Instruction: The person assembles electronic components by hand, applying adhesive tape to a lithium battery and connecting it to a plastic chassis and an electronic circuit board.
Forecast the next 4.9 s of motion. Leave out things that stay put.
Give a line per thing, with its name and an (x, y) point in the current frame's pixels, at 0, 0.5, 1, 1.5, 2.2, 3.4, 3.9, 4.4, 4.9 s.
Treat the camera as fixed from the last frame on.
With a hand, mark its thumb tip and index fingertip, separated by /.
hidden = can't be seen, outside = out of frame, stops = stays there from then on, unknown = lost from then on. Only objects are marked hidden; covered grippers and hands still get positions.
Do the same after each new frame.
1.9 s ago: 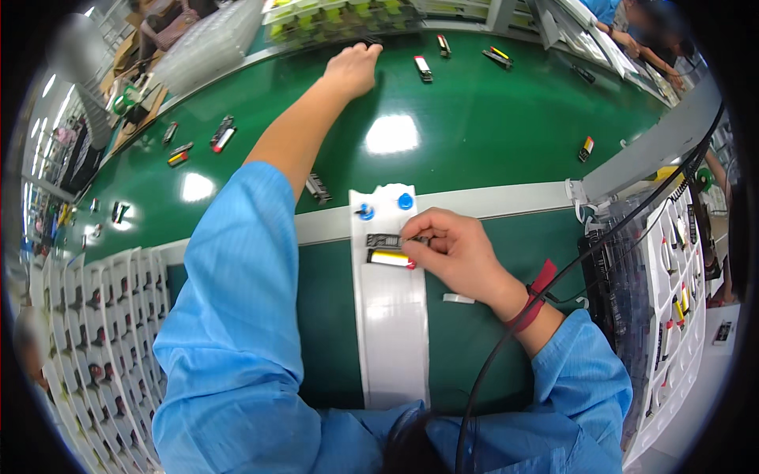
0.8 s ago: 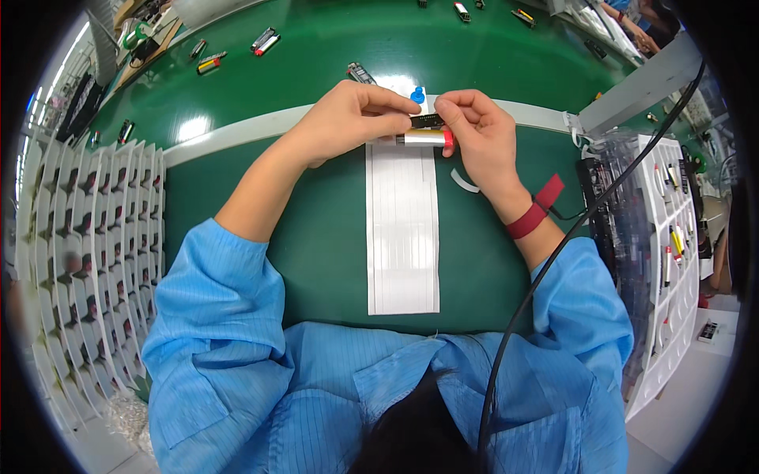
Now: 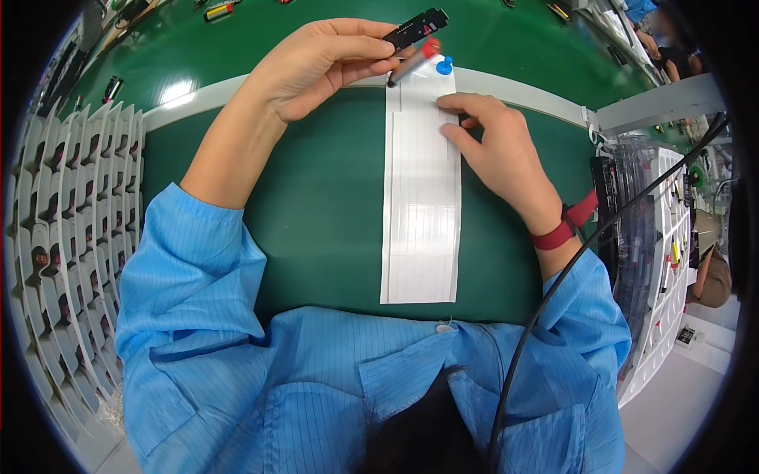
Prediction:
black circuit board with wired battery: (415, 41) (436, 84) (441, 102) (433, 101) (435, 102) (441, 97) (437, 96) (441, 89) (446, 80)
left hand: (390, 44)/(403, 37) (412, 74)/(423, 69) (417, 80)/(425, 83) (410, 76)/(422, 83) (412, 79)/(422, 84) (419, 96)/(426, 89) (420, 95)/(422, 88) (430, 92)/(425, 81) (433, 83)/(428, 77)
right hand: (454, 121)/(450, 104) (450, 123)/(447, 102) (484, 80)/(485, 64) (470, 86)/(474, 74) (465, 87)/(470, 80) (463, 90)/(473, 74) (466, 89)/(473, 82) (460, 80)/(466, 76) (465, 74)/(475, 67)

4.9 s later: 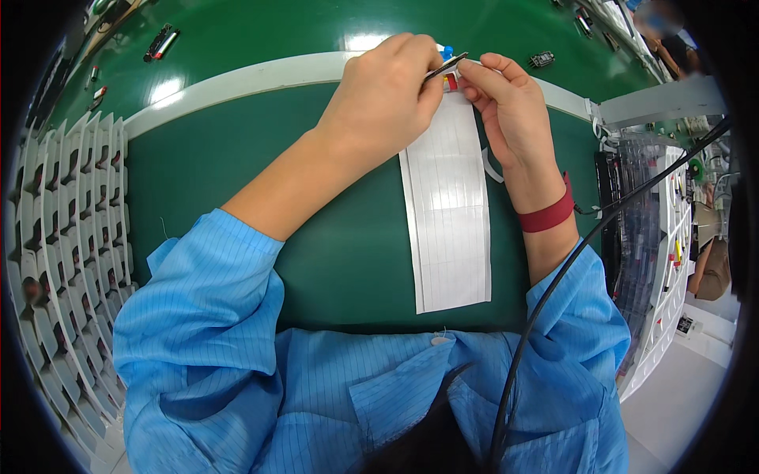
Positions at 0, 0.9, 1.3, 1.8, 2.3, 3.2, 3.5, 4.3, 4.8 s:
black circuit board with wired battery: (447, 72) (454, 76) (458, 97) (427, 105) (465, 109) (464, 107) (462, 105) (450, 84) (452, 81)
white adhesive tape strip: hidden (453, 69) (454, 83) (454, 92) (454, 102) (459, 92) (461, 95) hidden hidden
left hand: (433, 76)/(428, 69) (449, 83)/(433, 75) (451, 92)/(442, 88) (441, 71)/(442, 91) (454, 85)/(466, 101) (458, 87)/(468, 95) (453, 95)/(469, 93) (432, 76)/(442, 59) (445, 84)/(445, 60)
right hand: (467, 66)/(478, 58) (473, 62)/(493, 49) (477, 67)/(481, 51) (459, 87)/(462, 70) (480, 79)/(486, 63) (485, 79)/(495, 62) (479, 83)/(493, 66) (469, 75)/(447, 73) (465, 74)/(458, 64)

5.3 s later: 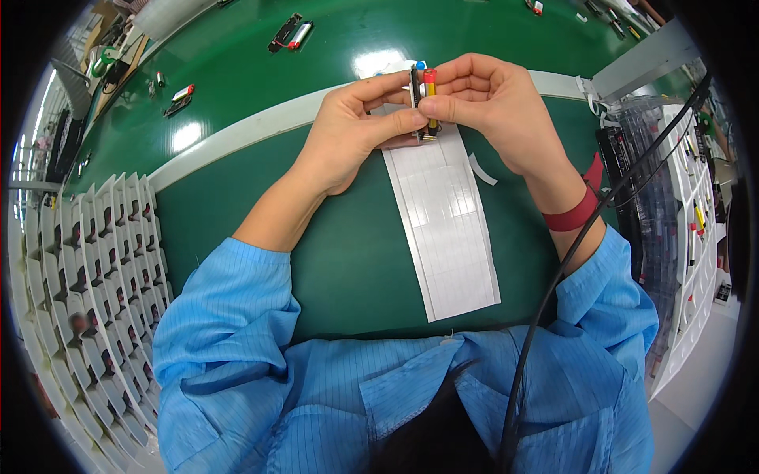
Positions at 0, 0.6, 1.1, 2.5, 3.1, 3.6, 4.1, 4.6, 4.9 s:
black circuit board with wired battery: (425, 103) (426, 107) (418, 107) (477, 41) stops
black circuit board with wired battery: (291, 34) (291, 34) (291, 34) (411, 29) (369, 115) (350, 59) (359, 75) (389, 101) (397, 99)
left hand: (424, 114)/(422, 78) (424, 125)/(419, 79) (431, 135)/(433, 82) (406, 21)/(398, 4) (378, 84)/(391, 85) (342, 53)/(355, 45) (352, 54)/(368, 57) (393, 76)/(410, 82) (395, 78)/(409, 84)
right hand: (431, 102)/(430, 83) (433, 107)/(437, 90) (437, 97)/(440, 83) (433, 45)/(421, 48) (450, 108)/(409, 100) (429, 99)/(414, 83) (441, 115)/(427, 103) (444, 73)/(445, 52) (447, 75)/(445, 58)

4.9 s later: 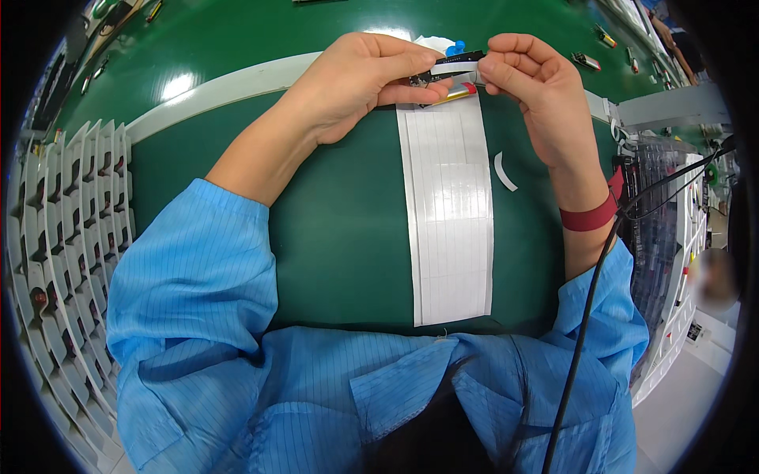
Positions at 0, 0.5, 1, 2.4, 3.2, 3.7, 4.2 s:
black circuit board with wired battery: (451, 75) (449, 78) (447, 78) (462, 108) (467, 107) (454, 66) (454, 74)
white adhesive tape strip: (454, 68) (455, 70) (453, 71) (464, 89) (485, 85) (634, 64) (634, 64)
left hand: (433, 52)/(443, 63) (433, 52)/(443, 64) (436, 57)/(445, 64) (460, 97)/(467, 81) (458, 94)/(469, 72) (438, 61)/(465, 42) (442, 70)/(453, 42)
right hand: (490, 63)/(488, 45) (493, 64)/(488, 46) (491, 65)/(487, 48) (484, 79)/(489, 58) (502, 83)/(511, 79) (536, 53)/(529, 38) (485, 64)/(460, 68)

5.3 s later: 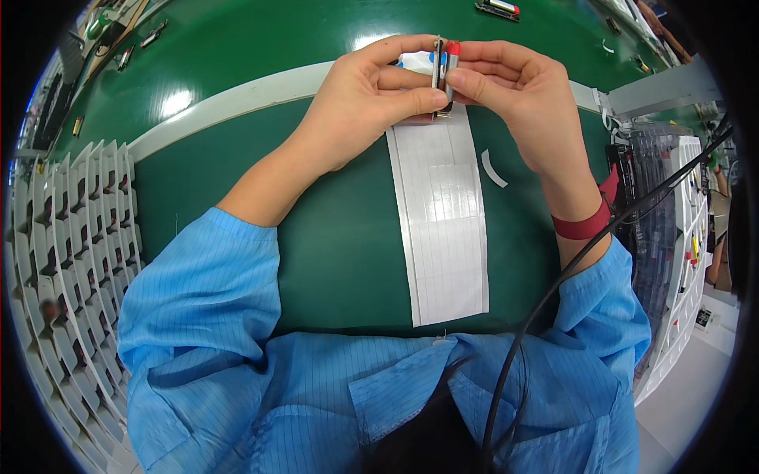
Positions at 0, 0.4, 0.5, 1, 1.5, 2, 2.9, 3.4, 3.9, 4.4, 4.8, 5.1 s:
black circuit board with wired battery: (445, 77) (447, 77) (445, 77) (441, 83) (417, 54) (373, 7) hidden hidden (558, 20) stops
black circuit board with wired battery: (498, 9) (498, 9) (498, 9) (498, 9) (498, 9) (544, 16) (364, 61) (376, 56) (395, 78) (395, 85) (404, 82) (401, 81)
white adhesive tape strip: hidden hidden hidden hidden hidden hidden hidden hidden (439, 63) (418, 72) (423, 74) (427, 69)
left hand: (442, 98)/(436, 47) (444, 102)/(440, 48) (444, 102)/(439, 46) (448, 120)/(440, 60) (408, 57)/(406, 35) (371, 1)/outside (360, 50)/(368, 37) (354, 37)/(372, 37) (388, 55)/(406, 69) (390, 58)/(413, 71) (398, 65)/(416, 74) (402, 67)/(418, 70)
right hand: (459, 73)/(455, 56) (458, 75)/(453, 56) (457, 75)/(453, 56) (448, 80)/(452, 64) (469, 55)/(469, 33) (530, 11)/(540, 21) (435, 87)/(426, 65) (435, 73)/(429, 57) (475, 53)/(477, 32) (449, 62)/(464, 43) (449, 67)/(464, 48) (452, 60)/(469, 40)

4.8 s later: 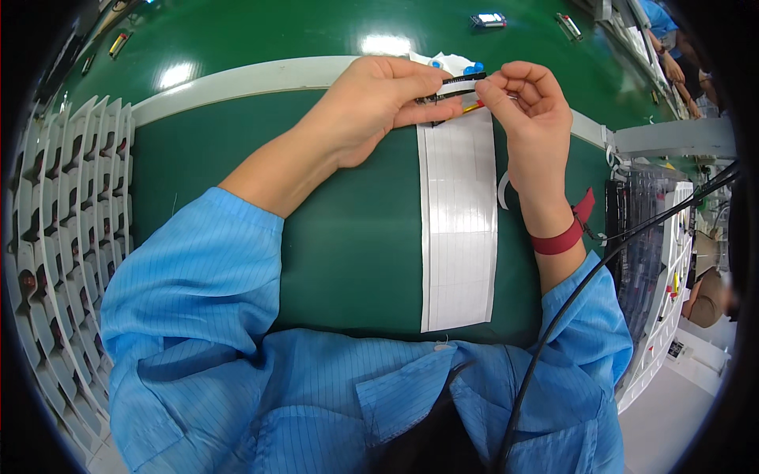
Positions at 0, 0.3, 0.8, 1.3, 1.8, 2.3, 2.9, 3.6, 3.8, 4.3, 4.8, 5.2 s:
black circuit board with wired battery: (457, 95) (454, 91) (463, 112) (445, 69) (456, 84) (459, 88) (464, 90) (461, 84) (464, 93) (475, 69) (508, 48) hidden
black circuit board with wired battery: hidden hidden hidden hidden hidden hidden hidden hidden hidden outside outside (482, 3)
white adhesive tape strip: (458, 87) (463, 82) (471, 95) (606, 61) stops
left hand: (436, 73)/(449, 84) (443, 76)/(452, 81) (470, 110)/(470, 82) (438, 58)/(454, 43) (446, 74)/(454, 55) (451, 88)/(458, 61) (461, 103)/(462, 64) (463, 121)/(471, 71) (460, 123)/(468, 62) (483, 84)/(476, 30) outside outside
right hand: (484, 85)/(500, 69) (488, 78)/(506, 63) (488, 87)/(500, 71) (563, 69)/(569, 53) (479, 87)/(466, 78) (482, 99)/(479, 74) (480, 95)/(479, 68) (469, 103)/(473, 83) (468, 98)/(480, 80) (505, 59)/(498, 46) (531, 49)/(539, 43) (519, 31)/(509, 29)

